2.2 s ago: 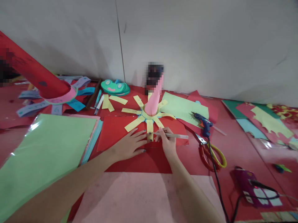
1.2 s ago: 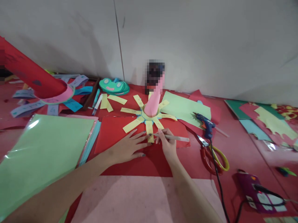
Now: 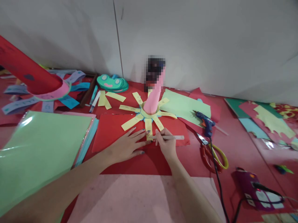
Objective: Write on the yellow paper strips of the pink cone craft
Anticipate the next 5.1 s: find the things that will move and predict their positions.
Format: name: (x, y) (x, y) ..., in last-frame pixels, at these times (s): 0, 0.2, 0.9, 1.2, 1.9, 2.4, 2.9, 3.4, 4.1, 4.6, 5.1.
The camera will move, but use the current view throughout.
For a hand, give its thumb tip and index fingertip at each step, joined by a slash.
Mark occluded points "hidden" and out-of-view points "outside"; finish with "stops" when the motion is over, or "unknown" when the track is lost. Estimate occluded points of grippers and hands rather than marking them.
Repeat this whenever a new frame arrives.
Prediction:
left hand: (144, 151)/(151, 143) (144, 151)/(150, 143) (144, 151)/(151, 143) (144, 151)/(150, 143) (144, 152)/(150, 142) (144, 151)/(150, 143) (144, 151)/(149, 137) (143, 151)/(148, 140) (144, 151)/(146, 142) stops

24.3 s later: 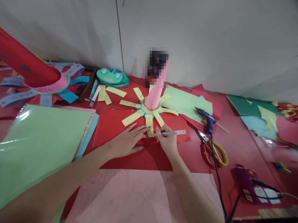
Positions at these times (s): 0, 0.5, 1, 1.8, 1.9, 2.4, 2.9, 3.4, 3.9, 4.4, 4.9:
left hand: (144, 146)/(146, 139) (144, 147)/(146, 140) (144, 147)/(146, 139) (145, 147)/(146, 139) (144, 147)/(146, 139) (145, 147)/(146, 138) (144, 147)/(146, 138) (145, 147)/(147, 138) (143, 145)/(149, 134) (142, 147)/(145, 141) (142, 147)/(144, 142)
right hand: (156, 127)/(162, 136) (156, 127)/(162, 136) (157, 127)/(162, 136) (156, 126)/(161, 135) (156, 126)/(161, 135) (157, 125)/(162, 135) (158, 125)/(162, 135) (163, 122)/(163, 127) (163, 124)/(160, 129) (156, 127)/(161, 136) (153, 128)/(159, 138)

